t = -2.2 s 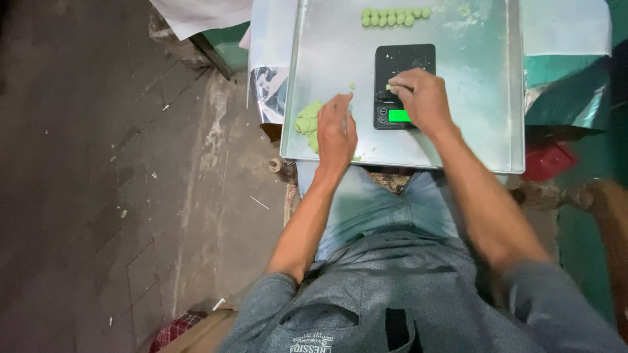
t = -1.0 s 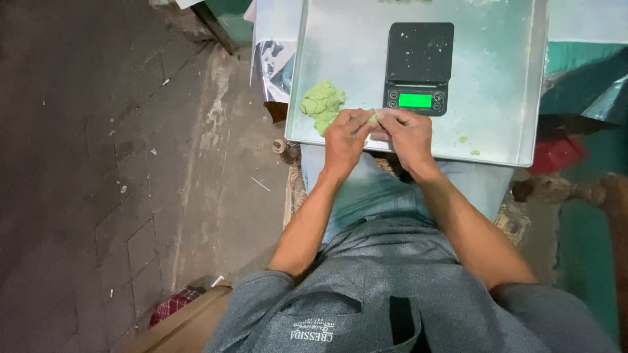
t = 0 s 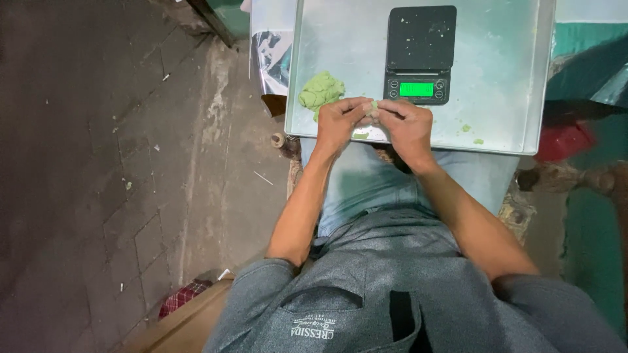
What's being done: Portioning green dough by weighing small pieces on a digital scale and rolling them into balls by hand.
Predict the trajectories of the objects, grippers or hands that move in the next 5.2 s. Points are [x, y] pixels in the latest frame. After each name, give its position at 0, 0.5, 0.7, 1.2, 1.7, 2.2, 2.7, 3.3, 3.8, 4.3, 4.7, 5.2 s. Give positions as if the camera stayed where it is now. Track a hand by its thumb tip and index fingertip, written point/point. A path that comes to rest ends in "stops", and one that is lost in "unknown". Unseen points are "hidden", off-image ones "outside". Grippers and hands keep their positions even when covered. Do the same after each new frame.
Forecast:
left hand: [369, 105]/[370, 98] [371, 108]/[368, 98] [371, 107]/[369, 100] [368, 108]/[369, 99] [369, 106]/[369, 100] [365, 110]/[372, 112] [369, 108]/[369, 100] [366, 105]/[372, 110] [373, 108]/[374, 103] [371, 113]/[371, 106] [324, 89]/[322, 85] [347, 102]/[347, 90]
right hand: [375, 113]/[378, 101] [373, 111]/[376, 100] [372, 111]/[372, 102] [374, 111]/[368, 113] [378, 113]/[381, 101] [371, 114]/[376, 104] [369, 113]/[369, 105] [376, 113]/[381, 105] [378, 107]/[381, 97] [384, 113]/[383, 106] [390, 110]/[391, 100] [388, 107]/[393, 100]

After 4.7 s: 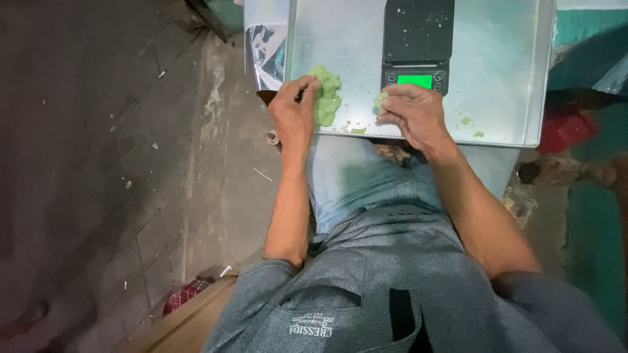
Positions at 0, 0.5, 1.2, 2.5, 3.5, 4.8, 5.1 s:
left hand: [318, 83]/[316, 80] [342, 96]/[342, 84] [375, 101]/[372, 95] [369, 100]/[368, 94] [370, 102]/[366, 94] [368, 104]/[367, 93] [367, 103]/[363, 87]
right hand: [387, 103]/[387, 93] [385, 100]/[390, 93] [378, 103]/[383, 94] [377, 104]/[381, 93] [376, 107]/[376, 100] [369, 108]/[375, 84] [364, 114]/[368, 99]

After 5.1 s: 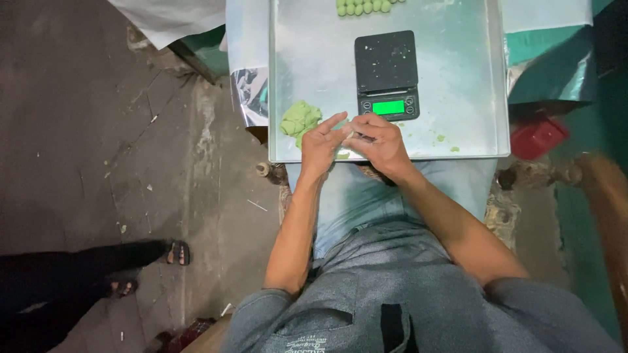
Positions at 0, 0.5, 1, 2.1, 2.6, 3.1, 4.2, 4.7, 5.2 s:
left hand: [346, 130]/[341, 116] [344, 130]/[346, 116] [342, 129]/[346, 120] [336, 119]/[336, 119] [330, 123]/[332, 111] [332, 123]/[335, 113] [351, 131]/[348, 115] stops
right hand: [344, 141]/[346, 127] [352, 129]/[346, 131] [355, 121]/[349, 145] [359, 121]/[355, 128] [358, 122]/[355, 125] [356, 124]/[354, 126] [355, 131]/[354, 120] [352, 136]/[354, 123] [355, 132]/[357, 118]

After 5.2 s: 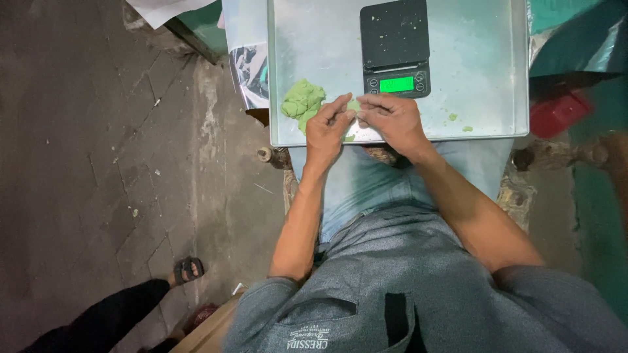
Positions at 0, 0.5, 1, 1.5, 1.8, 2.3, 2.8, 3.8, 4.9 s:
right hand: [358, 115]/[361, 99] [359, 111]/[360, 103] [359, 114]/[361, 106] [356, 115]/[360, 99] [357, 112]/[358, 105] [350, 121]/[350, 107] [356, 112]/[356, 107] [356, 117]/[358, 103] [355, 117]/[358, 102]

